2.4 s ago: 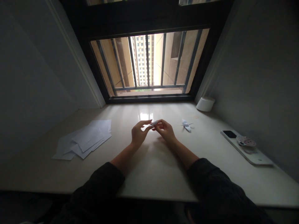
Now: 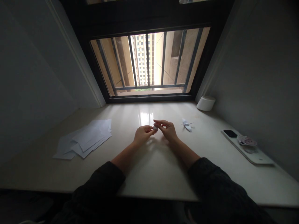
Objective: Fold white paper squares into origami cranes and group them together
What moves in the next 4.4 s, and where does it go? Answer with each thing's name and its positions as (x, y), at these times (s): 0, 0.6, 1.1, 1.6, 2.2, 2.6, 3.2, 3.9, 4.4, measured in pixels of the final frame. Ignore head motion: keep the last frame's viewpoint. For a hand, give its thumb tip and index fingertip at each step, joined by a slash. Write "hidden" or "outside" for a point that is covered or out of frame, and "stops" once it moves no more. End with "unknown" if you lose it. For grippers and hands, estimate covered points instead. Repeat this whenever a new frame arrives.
white paper origami crane: (155, 128) (154, 128) (154, 127) (153, 126) (152, 125) stops
left hand: (157, 131)/(156, 130) (156, 131)/(156, 131) (156, 130)/(156, 131) (156, 129)/(155, 130) (155, 127)/(155, 128) stops
right hand: (155, 124)/(154, 120) (155, 124)/(154, 123) (156, 122)/(155, 123) (155, 124)/(154, 123) (156, 123)/(154, 123) (157, 123)/(156, 124) (155, 124)/(154, 124) (156, 124)/(156, 126) (156, 125)/(156, 126)

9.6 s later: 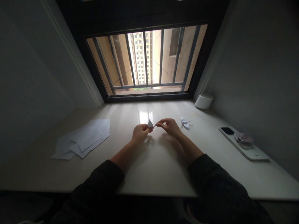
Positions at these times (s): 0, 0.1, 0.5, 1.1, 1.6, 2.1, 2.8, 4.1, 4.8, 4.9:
left hand: (153, 128)/(153, 129) (153, 128)/(153, 129) (153, 129)/(153, 131) (152, 126)/(152, 127) (153, 126)/(153, 128) (155, 129)/(153, 128) (149, 122)/(149, 124) (148, 123)/(148, 123) stops
right hand: (156, 124)/(156, 125) (156, 125)/(157, 125) (157, 126)/(158, 128) (155, 122)/(155, 124) (156, 121)/(156, 124) (153, 125)/(154, 126) (150, 130)/(151, 130) (152, 127)/(152, 128) stops

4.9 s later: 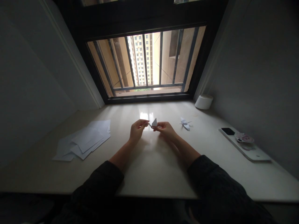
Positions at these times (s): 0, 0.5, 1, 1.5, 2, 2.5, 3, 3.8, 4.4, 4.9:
left hand: (148, 123)/(149, 122) (148, 124)/(148, 122) (151, 126)/(152, 126) (149, 125)/(150, 125) (148, 124)/(149, 126) (148, 125)/(149, 126) (154, 127)/(154, 124) (152, 125)/(152, 126) (150, 123)/(151, 125) (149, 122)/(151, 123)
right hand: (152, 127)/(153, 130) (152, 127)/(153, 130) (152, 126)/(152, 129) (154, 123)/(153, 122) (154, 124)/(153, 124) (153, 126)/(152, 127) (153, 127)/(153, 128) (154, 124)/(152, 122) (155, 121)/(153, 122) (157, 120)/(155, 122)

